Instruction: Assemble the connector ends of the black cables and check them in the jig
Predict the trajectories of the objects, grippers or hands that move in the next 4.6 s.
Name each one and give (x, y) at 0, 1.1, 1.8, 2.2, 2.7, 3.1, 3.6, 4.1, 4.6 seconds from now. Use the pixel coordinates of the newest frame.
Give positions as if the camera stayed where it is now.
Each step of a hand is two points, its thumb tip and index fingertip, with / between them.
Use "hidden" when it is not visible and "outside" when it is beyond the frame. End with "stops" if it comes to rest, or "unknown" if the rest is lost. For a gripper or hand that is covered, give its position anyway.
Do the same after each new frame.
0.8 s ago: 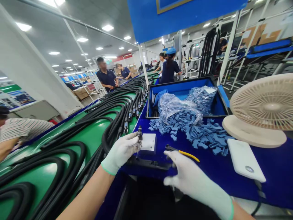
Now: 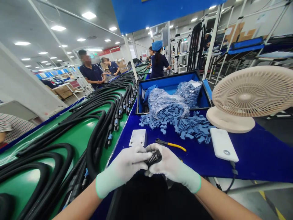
black cable with connector: (140, 163) (128, 155) (105, 139) (108, 118) (113, 120) (116, 124) (121, 126) (124, 126) (120, 121)
small blue plastic clip: hidden hidden hidden (156, 128) (155, 129) (155, 132) (156, 131) (157, 132) (130, 133)
left hand: (146, 164)/(155, 156) (140, 169)/(139, 160) (116, 133)/(116, 133) (120, 117)/(120, 116) (124, 118)/(123, 117) (125, 120)/(124, 120) (129, 122)/(127, 120) (130, 121)/(128, 121) (129, 121)/(128, 119)
right hand: (151, 174)/(145, 153) (151, 169)/(155, 153) (163, 130)/(161, 131) (160, 131)/(154, 128) (156, 131)/(151, 129) (156, 133)/(152, 131) (156, 132)/(154, 130) (155, 132)/(152, 131) (133, 136)/(137, 137)

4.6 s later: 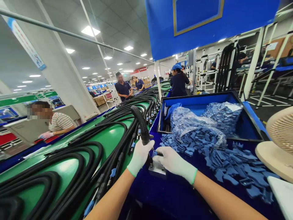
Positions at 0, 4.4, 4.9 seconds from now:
black cable with connector: (146, 139) (127, 153) (129, 147)
small blue plastic clip: (154, 155) (126, 159) (129, 151)
left hand: (155, 141)/(153, 138) (127, 160)/(125, 152) (132, 152)/(129, 146)

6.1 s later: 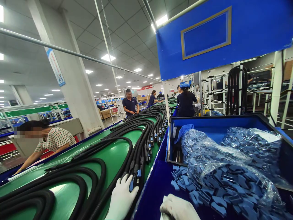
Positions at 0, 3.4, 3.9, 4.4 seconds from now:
small blue plastic clip: (131, 185) (126, 190) stops
right hand: (167, 211)/(165, 217) outside outside outside

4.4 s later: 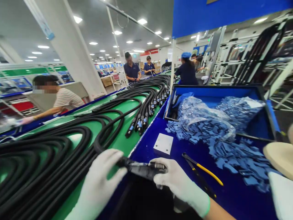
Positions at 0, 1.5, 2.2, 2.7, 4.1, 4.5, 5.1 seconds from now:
yellow-handled pliers: (201, 172) (166, 159) (165, 159) hidden (191, 170) stops
black cable with connector: (133, 167) (163, 168) (161, 163) (175, 165) (162, 165) (159, 139) (153, 119)
left hand: (124, 166)/(122, 153) (159, 156)/(161, 155) (163, 147)/(164, 143) (167, 144)/(166, 139) (152, 156)/(153, 153) (151, 133)/(148, 129) (161, 119)/(160, 117)
right hand: (157, 184)/(149, 167) (178, 176)/(165, 161) (175, 170)/(173, 172) unknown

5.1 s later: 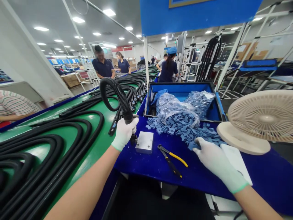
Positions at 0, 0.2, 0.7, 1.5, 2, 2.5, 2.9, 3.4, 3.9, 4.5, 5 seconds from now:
yellow-handled pliers: (171, 159) (171, 159) (171, 159) (171, 159) (171, 159) (171, 159) (171, 159) (169, 154) (152, 159) (156, 165) (158, 165)
black cable with connector: (129, 120) (131, 122) (135, 122) outside (78, 198) stops
black cable with connector: hidden hidden hidden hidden hidden outside (120, 195) (133, 186) (140, 180) (142, 182) (146, 182)
small blue plastic clip: (196, 145) (189, 145) (142, 134) outside outside hidden hidden hidden hidden hidden hidden
left hand: (139, 119)/(138, 117) (141, 121)/(140, 119) (144, 124)/(143, 121) (52, 193)/(60, 183) outside (3, 186)/(25, 179) (113, 188)/(116, 178) (136, 165)/(136, 157) (143, 157)/(143, 151) (145, 154)/(145, 145) (152, 151)/(154, 142)
right hand: (196, 148)/(195, 144) (187, 146)/(185, 142) (144, 140)/(146, 141) (142, 143)/(140, 143) (141, 144)/(140, 142) outside/(90, 201) outside/(135, 209) (175, 162)/(175, 162) (163, 177)/(146, 164) (164, 176)/(162, 177) (160, 172)/(159, 171)

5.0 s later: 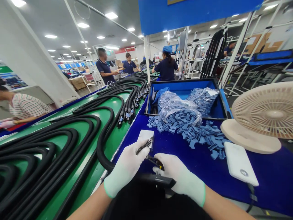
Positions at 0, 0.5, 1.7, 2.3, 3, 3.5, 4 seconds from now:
yellow-handled pliers: (157, 162) (167, 149) (177, 156) stops
black cable with connector: (143, 178) (147, 170) (149, 173) (141, 162) (130, 118) stops
small blue plastic clip: hidden hidden hidden hidden (194, 145) (147, 133) (138, 132)
left hand: (150, 148)/(152, 139) (148, 141)/(151, 135) (160, 169)/(168, 173) (142, 159)/(144, 157) (140, 117)/(138, 114) (142, 120)/(141, 118) (136, 118)/(136, 119)
right hand: (159, 169)/(157, 168) (175, 160)/(164, 150) (169, 183)/(159, 152) (157, 184)/(156, 165) (192, 145)/(191, 142) (148, 136)/(147, 137) (137, 137)/(142, 137)

